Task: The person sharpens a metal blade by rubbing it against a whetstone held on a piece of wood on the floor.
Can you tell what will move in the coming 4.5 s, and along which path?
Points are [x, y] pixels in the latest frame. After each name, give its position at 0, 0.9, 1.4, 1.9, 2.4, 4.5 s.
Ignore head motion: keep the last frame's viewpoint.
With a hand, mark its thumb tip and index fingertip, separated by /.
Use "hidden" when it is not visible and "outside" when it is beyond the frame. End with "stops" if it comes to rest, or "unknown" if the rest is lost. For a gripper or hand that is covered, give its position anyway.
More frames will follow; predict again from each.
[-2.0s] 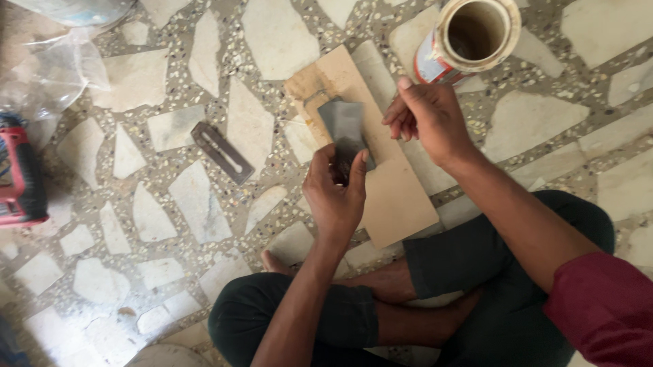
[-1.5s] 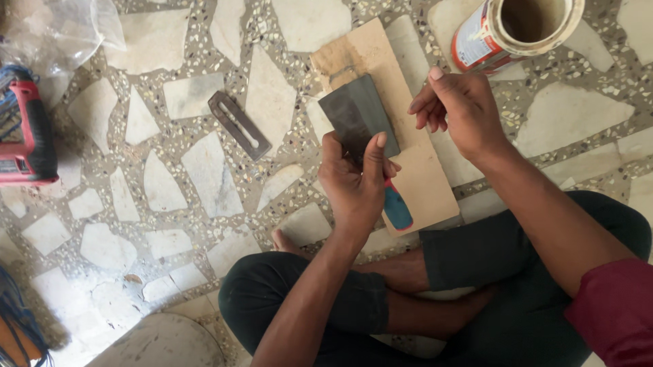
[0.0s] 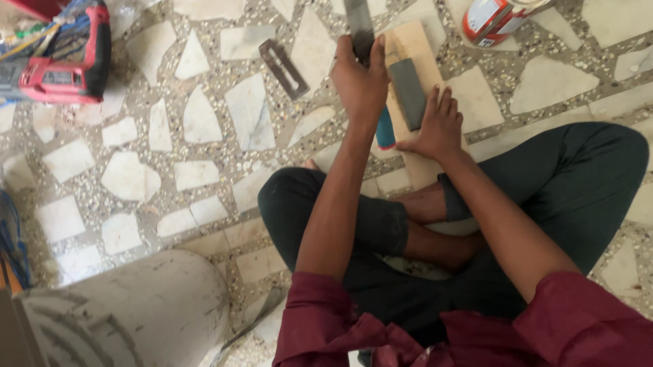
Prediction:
chisel with teal handle: [369, 66] [383, 87] [400, 103] [405, 107] [400, 113] hidden
gray whetstone: [408, 94] [404, 102] [387, 143] stops
wooden board: [418, 107] [407, 113] [392, 140] stops
left hand: [381, 36]/[366, 49] [402, 77]/[383, 88] [422, 95]/[402, 94] [425, 100]/[405, 107] [419, 110]/[399, 115] [474, 73]/[457, 71]
right hand: [397, 147]/[439, 86] [402, 140]/[439, 88] [431, 91]/[441, 64] [439, 87]/[444, 64] [435, 94]/[439, 71] outside

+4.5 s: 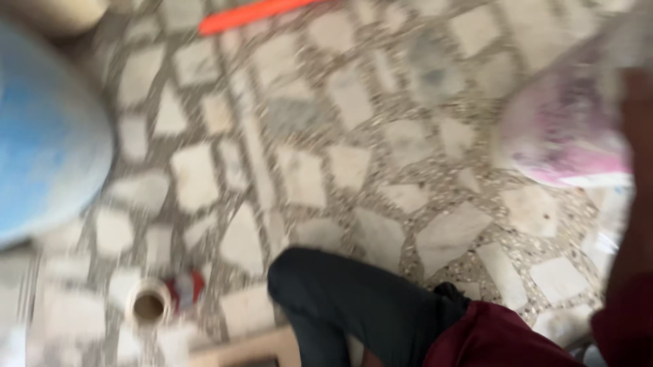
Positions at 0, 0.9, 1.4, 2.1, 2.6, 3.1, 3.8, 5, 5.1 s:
purple and white bucket: [576, 117] [321, 264] outside outside [199, 325] outside outside hidden hidden
left hand: [167, 328]/[164, 339] outside outside outside outside outside outside outside outside
right hand: [527, 94]/[603, 62] [385, 250]/[399, 242] [339, 225]/[351, 221] [307, 266]/[314, 248] [377, 207]/[379, 203] [382, 232]/[377, 223] [322, 280]/[311, 267] outside outside

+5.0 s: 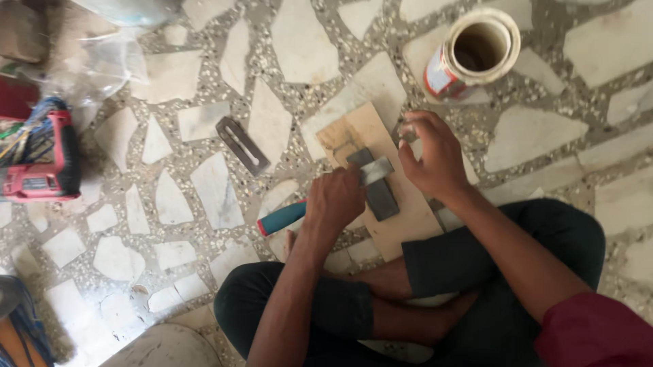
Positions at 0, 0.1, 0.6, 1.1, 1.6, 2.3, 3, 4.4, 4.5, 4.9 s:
chisel with teal handle: [326, 196] [324, 198] [315, 202] [313, 201] [313, 201] [309, 188] [313, 185] [440, 39] [435, 39] [435, 33]
gray whetstone: [373, 186] [373, 186] [373, 186] [375, 178] [372, 160] [372, 157] [374, 159] hidden hidden [388, 161]
left hand: [363, 189]/[351, 181] [363, 189]/[350, 182] [355, 190]/[342, 180] [351, 190]/[337, 182] [346, 192]/[337, 183] [347, 185]/[341, 150] [342, 175]/[339, 148] [455, 51]/[450, 46] stops
right hand: [404, 144]/[406, 129] [404, 145]/[406, 132] [392, 155]/[406, 155] [384, 219]/[403, 209] [387, 201]/[413, 188] [376, 192]/[405, 179] [383, 177]/[407, 171] [383, 171]/[385, 162] [380, 172]/[385, 162] [376, 175]/[387, 166]

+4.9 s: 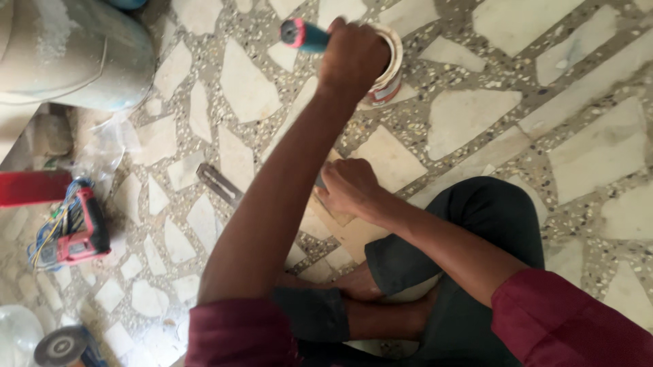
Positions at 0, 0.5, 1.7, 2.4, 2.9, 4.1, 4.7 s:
chisel with teal handle: [339, 49] [343, 49] [296, 223] [288, 244] [260, 230] [283, 265] [259, 208]
left hand: [361, 57]/[359, 59] [368, 54]/[366, 57] [317, 216]/[316, 212] [310, 227]/[306, 228] [290, 227]/[287, 229] [298, 230]/[295, 230] [286, 210]/[286, 213]
right hand: [320, 190]/[332, 179] [321, 191]/[327, 175] [294, 200]/[295, 191] [285, 207]/[292, 207] [270, 201]/[281, 204] [282, 206]/[282, 206] [270, 179]/[279, 186]

